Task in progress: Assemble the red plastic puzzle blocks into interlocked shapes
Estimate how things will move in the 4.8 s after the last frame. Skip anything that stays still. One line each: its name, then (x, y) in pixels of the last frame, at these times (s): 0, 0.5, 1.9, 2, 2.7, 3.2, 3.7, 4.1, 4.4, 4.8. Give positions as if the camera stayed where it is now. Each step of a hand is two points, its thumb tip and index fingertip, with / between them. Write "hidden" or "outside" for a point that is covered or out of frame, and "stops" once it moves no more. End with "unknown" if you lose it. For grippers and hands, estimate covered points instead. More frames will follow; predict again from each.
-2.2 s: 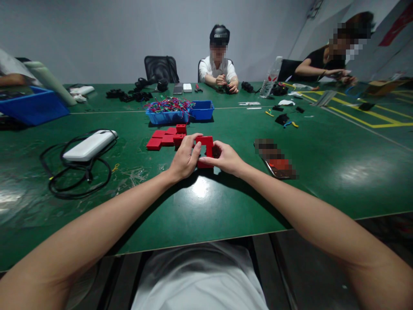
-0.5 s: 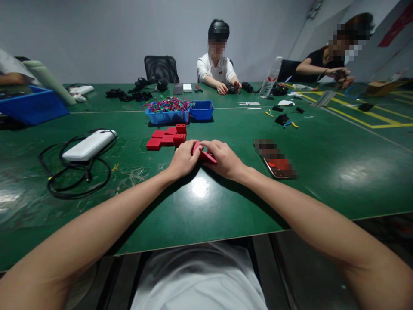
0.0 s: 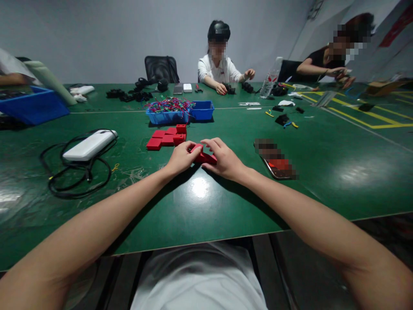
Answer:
left hand: (202, 147)/(200, 149) (199, 145)/(198, 147) (198, 143)/(197, 139) (198, 143)/(198, 139) (203, 145)/(201, 135) (203, 149)/(204, 155) (202, 146)/(199, 158) (205, 149)/(199, 159) (204, 149)/(202, 158) (204, 149)/(202, 157)
right hand: (204, 164)/(199, 144) (205, 161)/(210, 146) (203, 154)/(203, 149) (202, 158)/(201, 155) (204, 156)/(208, 151) (206, 149)/(211, 148) (206, 148)/(213, 153) stops

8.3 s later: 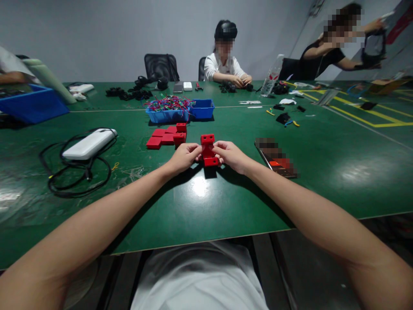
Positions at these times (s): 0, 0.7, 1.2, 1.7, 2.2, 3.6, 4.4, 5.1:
red U-shaped block assembly: (181, 133) (181, 133) (181, 133) (181, 133) (179, 130) (190, 138) stops
left hand: (209, 148)/(200, 158) (208, 146)/(202, 157) (204, 146)/(205, 155) (201, 148)/(204, 154) (192, 145)/(188, 133) (199, 153)/(203, 146) (193, 149)/(182, 141) (190, 149)/(179, 138)
right hand: (205, 147)/(213, 150) (203, 149)/(212, 151) (204, 150)/(213, 150) (203, 150)/(211, 151) (206, 153)/(209, 152) (204, 155)/(209, 154) stops

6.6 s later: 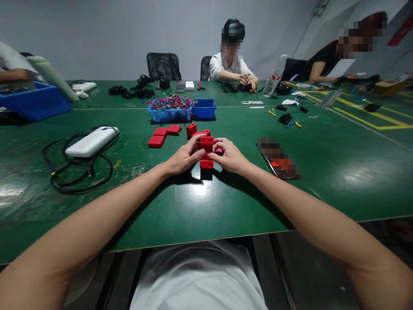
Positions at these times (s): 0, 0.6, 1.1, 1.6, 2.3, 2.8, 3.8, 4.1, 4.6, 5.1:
flat red square block: (219, 151) (218, 149) (222, 138) (221, 144) (222, 145) (221, 146) (224, 149) (222, 149) (219, 149) (220, 143)
left hand: (207, 152)/(210, 135) (214, 167)/(208, 134) stops
right hand: (208, 155)/(214, 155) (213, 153)/(210, 146) (219, 136)/(224, 136) (219, 153)/(219, 141) (216, 151)/(219, 141) (217, 139)/(219, 138) (226, 137)/(223, 139) (217, 142)/(224, 138) (213, 143)/(223, 137) (218, 152)/(218, 137)

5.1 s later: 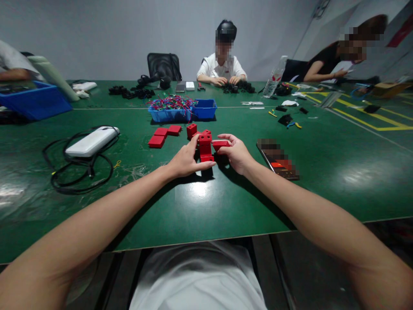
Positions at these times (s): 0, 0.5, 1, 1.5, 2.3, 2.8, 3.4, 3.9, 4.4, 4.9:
right hand: (219, 153)/(219, 137) (218, 152)/(218, 142) (221, 145)/(223, 139) (220, 140)/(222, 137) (213, 150)/(222, 143) (215, 150)/(220, 143) (223, 151)/(223, 140) (224, 146)/(223, 140) (217, 150)/(222, 141) (214, 146)/(217, 141)

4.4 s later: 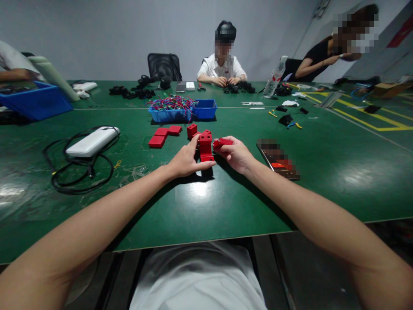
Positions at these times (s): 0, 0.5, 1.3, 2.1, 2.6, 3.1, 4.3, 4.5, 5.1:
right hand: (217, 150)/(222, 141) (215, 146)/(218, 141) (216, 151)/(217, 142) (217, 150)/(219, 137) (212, 148)/(217, 138) (212, 144)/(221, 134) (212, 143)/(219, 133) (216, 139)/(224, 134) (226, 135)/(225, 137)

